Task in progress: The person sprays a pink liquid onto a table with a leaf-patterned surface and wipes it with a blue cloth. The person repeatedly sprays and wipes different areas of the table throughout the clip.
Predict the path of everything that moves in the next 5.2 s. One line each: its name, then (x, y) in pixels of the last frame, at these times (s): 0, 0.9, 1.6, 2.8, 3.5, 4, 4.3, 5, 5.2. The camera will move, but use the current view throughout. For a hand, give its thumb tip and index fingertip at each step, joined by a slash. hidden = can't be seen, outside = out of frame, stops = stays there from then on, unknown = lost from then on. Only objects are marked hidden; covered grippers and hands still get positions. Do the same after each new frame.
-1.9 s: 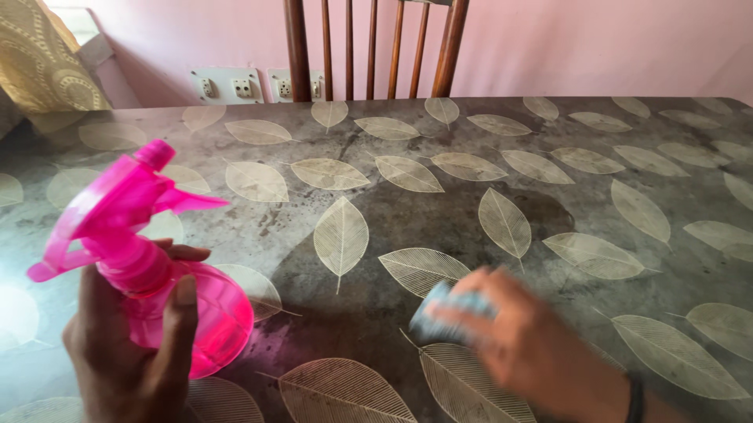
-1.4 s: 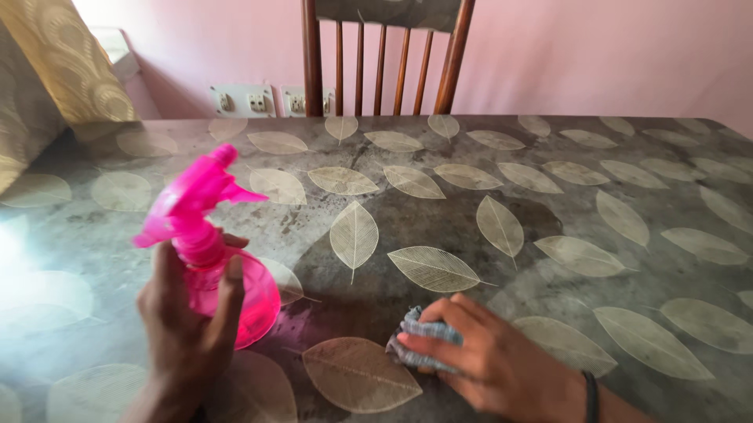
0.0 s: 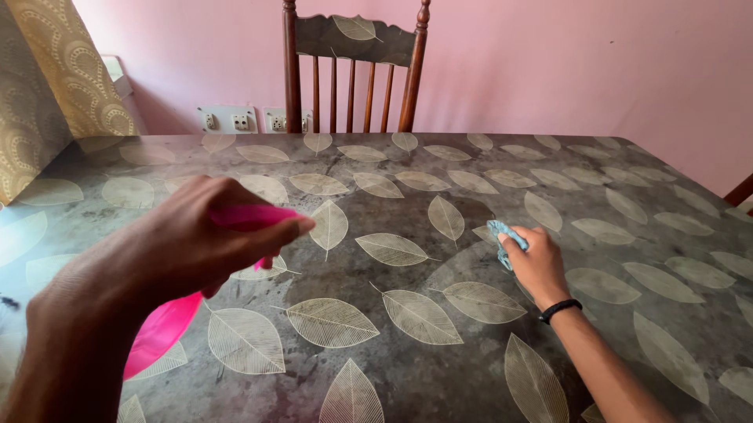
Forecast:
pink spray bottle: (194, 288) (257, 312) (277, 252) (233, 240) stops
blue cloth: (506, 240) (498, 240) (391, 332) (375, 332) (369, 358) (415, 304) (441, 274) (465, 259) (420, 296)
left hand: (305, 236)/(272, 270) (360, 272)/(329, 286) (291, 199)/(296, 195) (267, 256)/(227, 241) (270, 257)/(227, 239) (271, 258)/(230, 239) (271, 258)/(232, 240) stops
right hand: (504, 237)/(507, 229) (498, 242)/(499, 232) (400, 353)/(378, 330) (392, 355)/(364, 332) (382, 393)/(353, 365) (409, 329)/(401, 307) (437, 287)/(431, 269) (464, 269)/(458, 249) (421, 321)/(408, 296)

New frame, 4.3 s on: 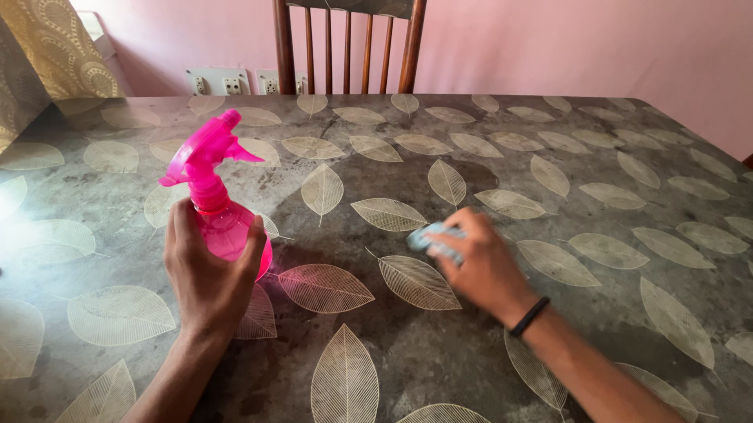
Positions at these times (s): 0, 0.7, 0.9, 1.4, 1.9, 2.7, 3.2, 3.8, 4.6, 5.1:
pink spray bottle: (218, 202) (218, 203) (221, 203) (254, 224) (247, 224) (256, 224) (252, 223) (253, 221) (254, 220) (259, 221)
blue cloth: (435, 241) (460, 226) (413, 262) (454, 234) (433, 240) (439, 256) (475, 236) (474, 240) (453, 246) (395, 219)
left hand: (258, 222)/(215, 203) (257, 221)/(214, 207) (258, 224)/(218, 208) (283, 252)/(257, 215) (279, 250)/(253, 210) (285, 251)/(261, 212) (285, 250)/(258, 210) (287, 249)/(259, 210) (287, 246)/(257, 215) (291, 248)/(260, 221)
right hand: (431, 253)/(425, 235) (459, 235)/(454, 215) (414, 287)/(402, 263) (446, 243)/(441, 226) (426, 250)/(423, 234) (431, 269)/(428, 250) (472, 248)/(465, 227) (469, 247)/(462, 230) (448, 259)/(438, 233) (387, 236)/(376, 218)

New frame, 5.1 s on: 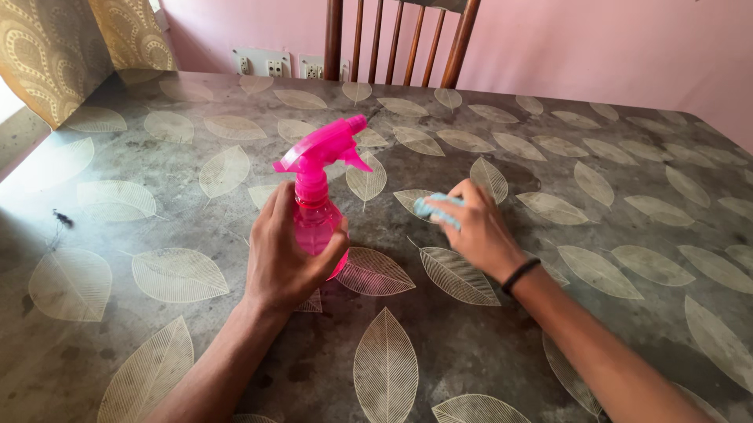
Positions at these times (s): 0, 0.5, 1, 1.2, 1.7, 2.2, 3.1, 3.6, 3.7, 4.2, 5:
pink spray bottle: (314, 197) (315, 194) (313, 198) (328, 203) (355, 248) (310, 216) outside (43, 256) (104, 243) (394, 222) (396, 220)
blue cloth: (438, 209) (459, 225) (480, 301) (478, 301) (478, 300) (485, 306) (469, 294) (471, 299) (473, 300) (485, 288) (525, 252)
left hand: (343, 226)/(315, 197) (343, 225)/(315, 194) (342, 200)/(311, 153) (353, 163)/(366, 145) (447, 220)/(395, 224) (396, 186)/(349, 209) (81, 144)/(42, 212) (196, 164)/(135, 219) (245, 170)/(194, 218) (462, 153)/(449, 180) (428, 240)/(398, 191)
right hand: (427, 226)/(419, 207) (460, 238)/(444, 217) (476, 323)/(450, 289) (477, 324)/(456, 292) (475, 329)/(457, 296) (486, 336)/(464, 300) (471, 314)/(448, 289) (473, 324)/(446, 290) (476, 324)/(448, 292) (481, 311)/(467, 282) (522, 268)/(511, 247)

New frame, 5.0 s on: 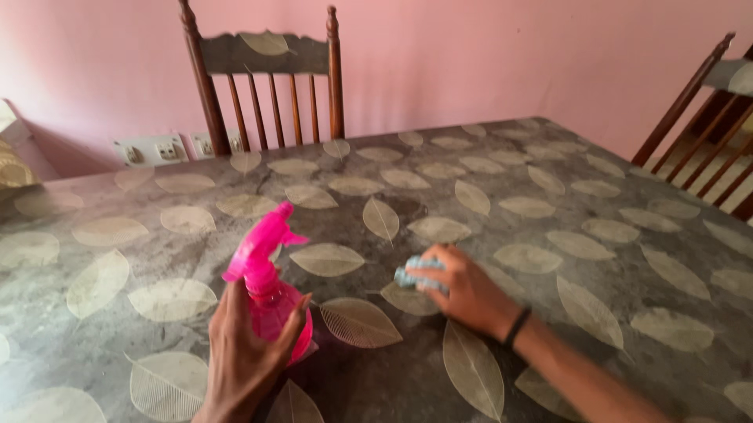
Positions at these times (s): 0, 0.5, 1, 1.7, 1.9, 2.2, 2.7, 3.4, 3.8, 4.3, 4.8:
blue cloth: (420, 274) (443, 246) (489, 225) (463, 237) (462, 249) (397, 323) (405, 300) (407, 303) (480, 250) (435, 283) (409, 310)
right hand: (422, 289)/(407, 273) (438, 261)/(434, 240) (489, 233)/(484, 219) (464, 246)/(458, 233) (459, 257)/(456, 239) (405, 342)/(385, 322) (421, 329)/(395, 304) (414, 330)/(397, 305) (480, 259)/(475, 242) (439, 300)/(424, 285) (412, 340)/(398, 315)

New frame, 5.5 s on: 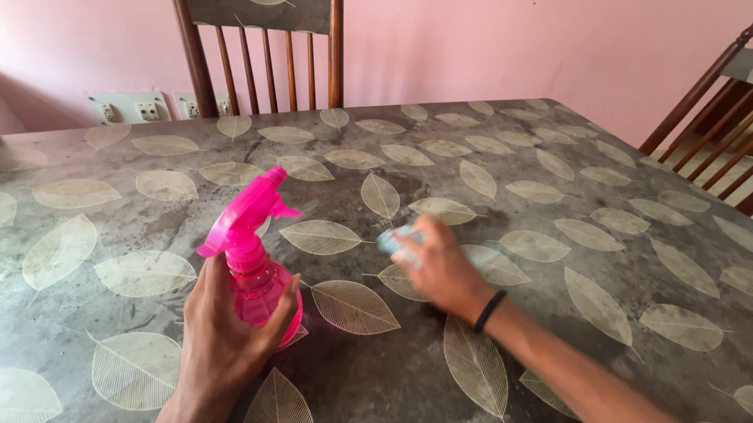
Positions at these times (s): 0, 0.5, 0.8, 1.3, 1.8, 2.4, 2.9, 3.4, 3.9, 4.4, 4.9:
blue cloth: (400, 242) (461, 198) (374, 255) (391, 212) (432, 182) (436, 240) (404, 298) (456, 262) (466, 246) (415, 282) (438, 258)
left hand: (295, 285)/(249, 241) (297, 285)/(250, 243) (294, 285)/(248, 243) (297, 285)/(252, 244) (296, 284)/(251, 240) (295, 287)/(249, 246) (292, 287)/(247, 250) (293, 285)/(249, 249) (293, 287)/(248, 246) (292, 285)/(248, 247) (299, 265)/(258, 212)
right hand: (403, 262)/(394, 239) (463, 206)/(461, 193) (380, 275)/(367, 257) (396, 221)/(389, 208) (432, 194)/(426, 181) (439, 254)/(426, 237) (405, 321)/(391, 298) (452, 274)/(444, 254) (465, 254)/(458, 235) (419, 301)/(397, 280) (436, 269)/(426, 250)

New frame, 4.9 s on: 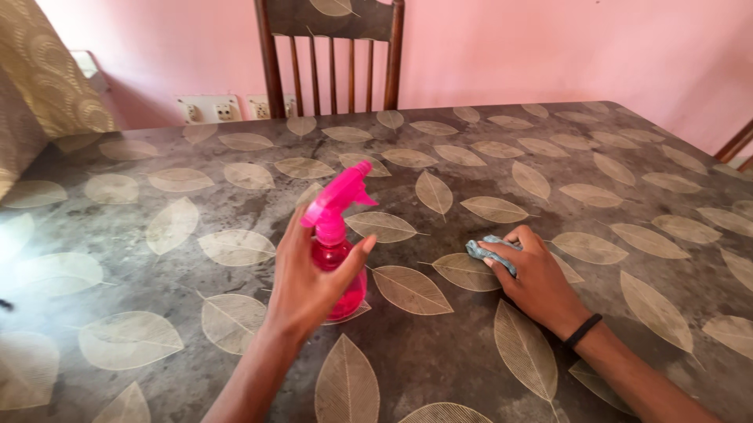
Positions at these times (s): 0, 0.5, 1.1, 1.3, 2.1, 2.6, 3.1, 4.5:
pink spray bottle: (335, 243) (295, 268) (66, 328) (74, 321) (191, 239) (183, 243) stops
blue cloth: (492, 251) (440, 239) (444, 237) (444, 236) (395, 183) (350, 208) (253, 286) (231, 229)
left hand: (373, 243)/(338, 195) (347, 185)/(348, 229) (198, 220)/(165, 253) (192, 207)/(162, 237) (231, 245)/(190, 216) (220, 259)/(176, 240) stops
right hand: (489, 262)/(479, 243) (437, 247)/(436, 228) (439, 245)/(437, 228) (440, 242)/(438, 227) (398, 192)/(393, 176) (372, 209)/(352, 213) (283, 292)/(252, 281) (234, 241)/(223, 232)

